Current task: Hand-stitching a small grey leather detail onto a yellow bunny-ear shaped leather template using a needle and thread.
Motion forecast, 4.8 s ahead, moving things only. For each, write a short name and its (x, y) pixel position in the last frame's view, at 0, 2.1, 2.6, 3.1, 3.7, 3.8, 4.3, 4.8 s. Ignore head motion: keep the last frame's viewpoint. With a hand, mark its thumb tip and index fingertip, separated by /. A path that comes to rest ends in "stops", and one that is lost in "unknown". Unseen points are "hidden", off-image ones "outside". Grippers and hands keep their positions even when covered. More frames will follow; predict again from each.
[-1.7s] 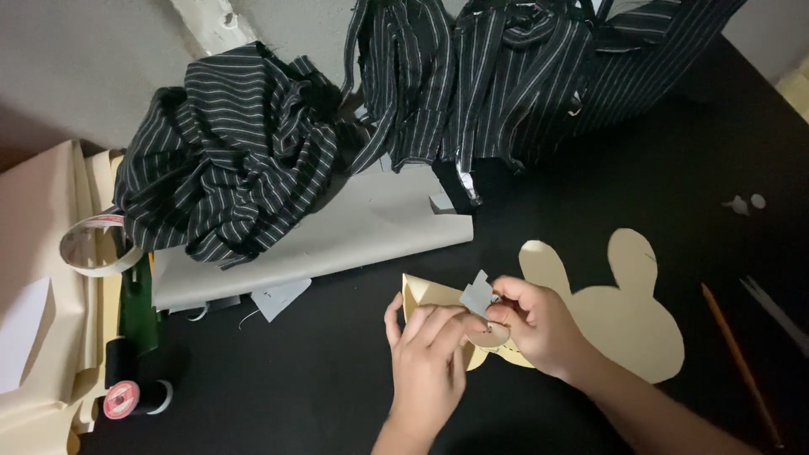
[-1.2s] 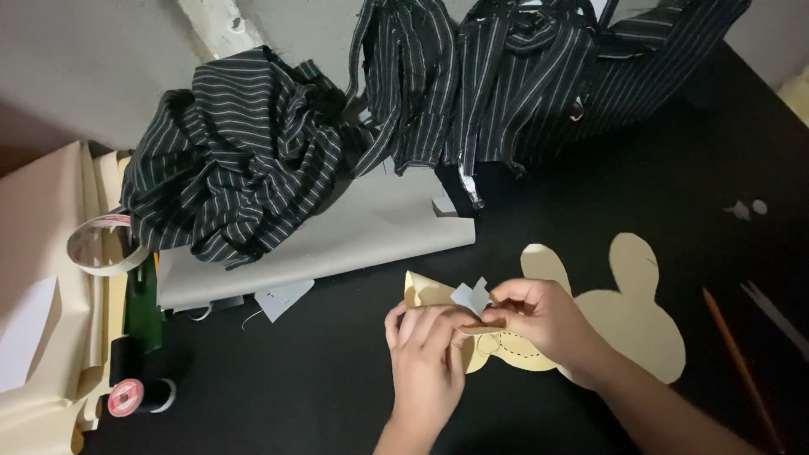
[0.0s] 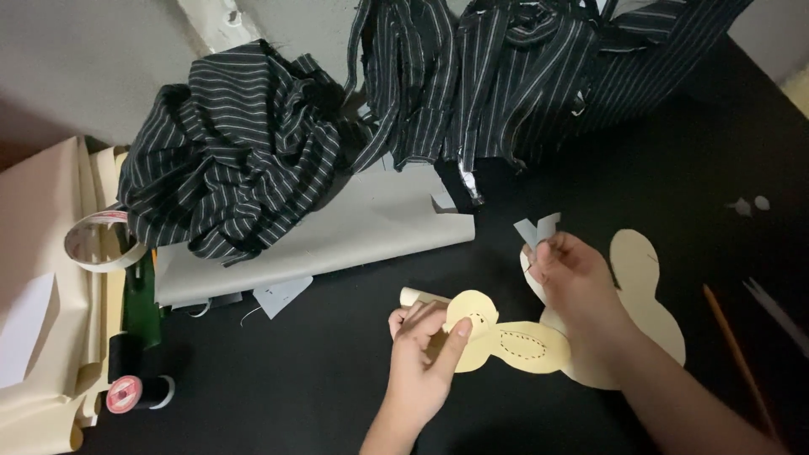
yellow bunny-shaped leather piece with stitched ears: (468, 335) (432, 226) (441, 278) (487, 286) (488, 302) (495, 303) (474, 296) (508, 318)
sewing needle with black thread: hidden hidden hidden hidden hidden hidden (527, 254) (544, 247)
right hand: (535, 241)/(538, 259) (594, 347)/(568, 311) unknown

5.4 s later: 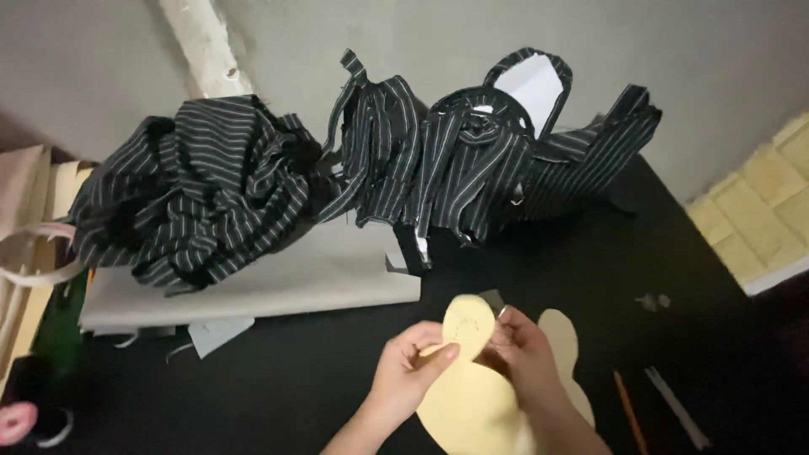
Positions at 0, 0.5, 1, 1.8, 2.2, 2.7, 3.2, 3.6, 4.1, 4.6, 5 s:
yellow bunny-shaped leather piece with stitched ears: (468, 392) (488, 381) (459, 381) (452, 399) (453, 374) stops
sewing needle with black thread: (502, 312) hidden hidden (424, 361) (414, 365) (407, 365) (407, 367) (409, 367) (414, 361) hidden hidden
left hand: (456, 350)/(455, 342) (477, 417)/(446, 333) (399, 354)/(410, 341) (394, 359)/(399, 358) (393, 346)/(390, 363) (392, 345)/(393, 352) (393, 348)/(395, 354) (394, 349)/(395, 354) (402, 359)/(398, 359) (411, 379)/(413, 361) (412, 379)/(418, 362)
right hand: (489, 327)/(497, 336) (478, 406)/(470, 408) (463, 361)/(456, 365) (430, 367)/(422, 356) (424, 375)/(422, 381) (416, 378)/(419, 389) (416, 380)/(418, 392) (417, 380)/(418, 391) (421, 374)/(418, 379) (428, 379)/(424, 353) (435, 374)/(430, 368)

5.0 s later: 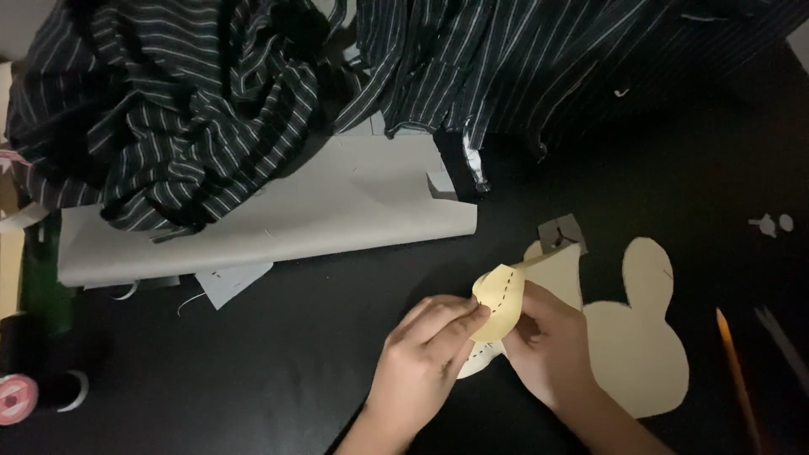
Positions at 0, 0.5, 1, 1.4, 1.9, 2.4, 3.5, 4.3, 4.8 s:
yellow bunny-shaped leather piece with stitched ears: (509, 303) (509, 305) (510, 303) (511, 304) (508, 303) (512, 306) (512, 297) (526, 303) (520, 293)
left hand: (475, 327)/(486, 309) (478, 324)/(485, 308) (475, 328)/(487, 312) (474, 328)/(488, 312) (473, 325)/(484, 309) (468, 334)/(473, 314) (470, 317)/(487, 303) (458, 292)/(459, 294) (468, 296)/(470, 292)
right hand: (494, 314)/(489, 308) (498, 318)/(484, 307) (492, 318)/(485, 301) (499, 318)/(487, 302) (496, 315)/(486, 294) (488, 318)/(484, 294) (488, 307)/(486, 288) (483, 317)/(484, 314) (485, 310)/(475, 309)

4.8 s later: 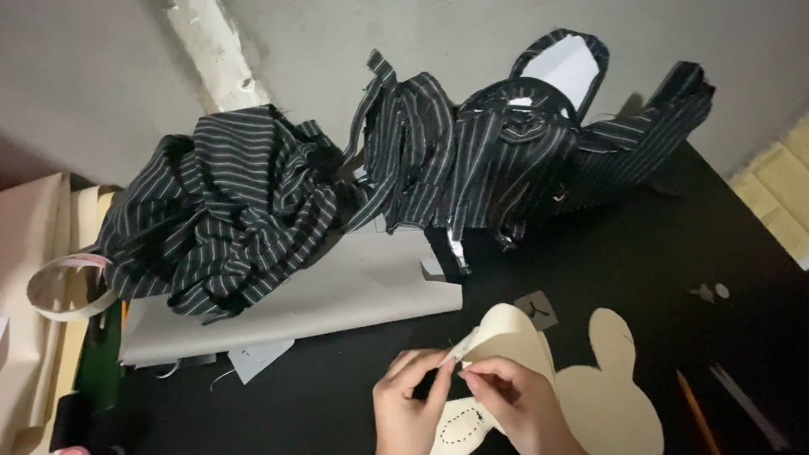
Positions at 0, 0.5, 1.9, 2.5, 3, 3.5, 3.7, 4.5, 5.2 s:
yellow bunny-shaped leather piece with stitched ears: (493, 356) (494, 357) (479, 377) (468, 381) (463, 399) (461, 403) (464, 409) stops
small grey leather square with cut-out: (537, 310) (537, 310) (537, 310) (537, 310) (532, 311) (479, 377) (477, 377) (488, 415) (502, 394)
sewing needle with black thread: (460, 367) (456, 347) hidden hidden hidden hidden hidden hidden hidden
left hand: (453, 361)/(454, 358) (457, 369)/(463, 362) (459, 386)/(455, 388) (412, 356)/(424, 343) (458, 372)/(462, 367) (458, 372)/(459, 361) (461, 379)/(462, 370) (470, 379)/(470, 382) (474, 381)/(477, 371)
right hand: (471, 376)/(463, 377) (477, 375)/(470, 390) (502, 376)/(563, 332) (497, 430)/(485, 401) (527, 333)/(539, 316) (481, 393)/(489, 363) (472, 395)/(482, 365) (485, 389)/(486, 392) (479, 388)/(488, 381)

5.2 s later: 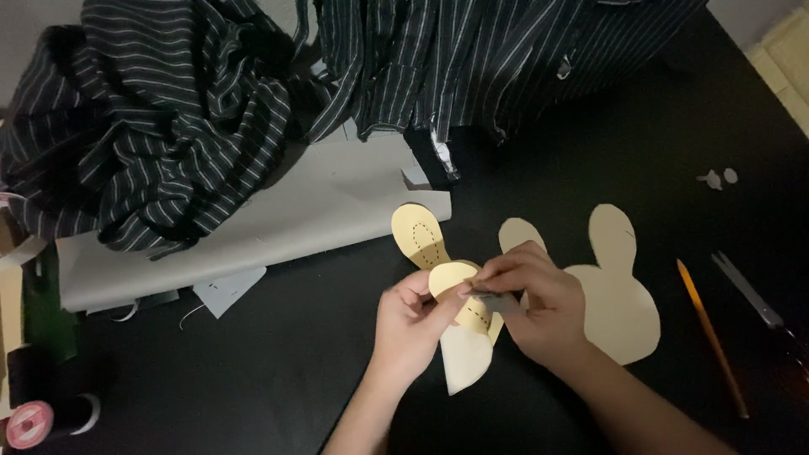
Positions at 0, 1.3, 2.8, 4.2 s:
yellow bunny-shaped leather piece with stitched ears: (461, 316) (466, 312) (467, 325) (481, 317)
small grey leather square with cut-out: (497, 301) (542, 258) (558, 224) (558, 224)
sewing needle with black thread: hidden hidden (464, 299) (508, 239)
left hand: (466, 290)/(468, 280) (463, 287)/(466, 286) (444, 284)/(452, 275) (426, 267)/(422, 297)
right hand: (472, 297)/(482, 288) (531, 267)/(543, 254) (470, 315)/(471, 297) (518, 252)/(513, 244)

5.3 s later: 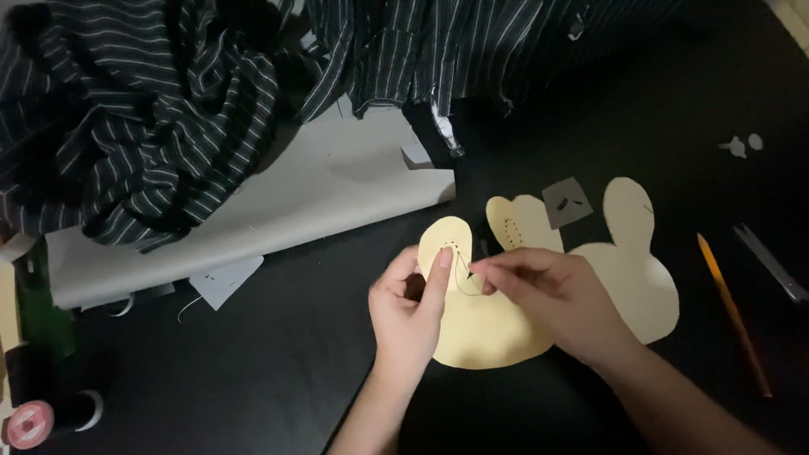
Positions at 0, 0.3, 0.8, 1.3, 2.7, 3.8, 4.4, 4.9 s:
sewing needle with black thread: (471, 273) (469, 279) (472, 269) hidden hidden (470, 261) (466, 258) (475, 256)
left hand: (447, 255)/(454, 256) (452, 257)/(455, 264) (455, 261)/(459, 259) (444, 272)/(471, 273) (459, 274)/(476, 267) (463, 275)/(478, 269) (457, 283)/(476, 278) (471, 277)/(481, 267)
right hand: (488, 272)/(477, 272) (483, 292)/(470, 288) (482, 290)/(474, 295) (488, 298)/(480, 306) (485, 277)/(479, 251) (478, 264)/(475, 253) (477, 268)/(471, 258) (483, 259)/(479, 257)

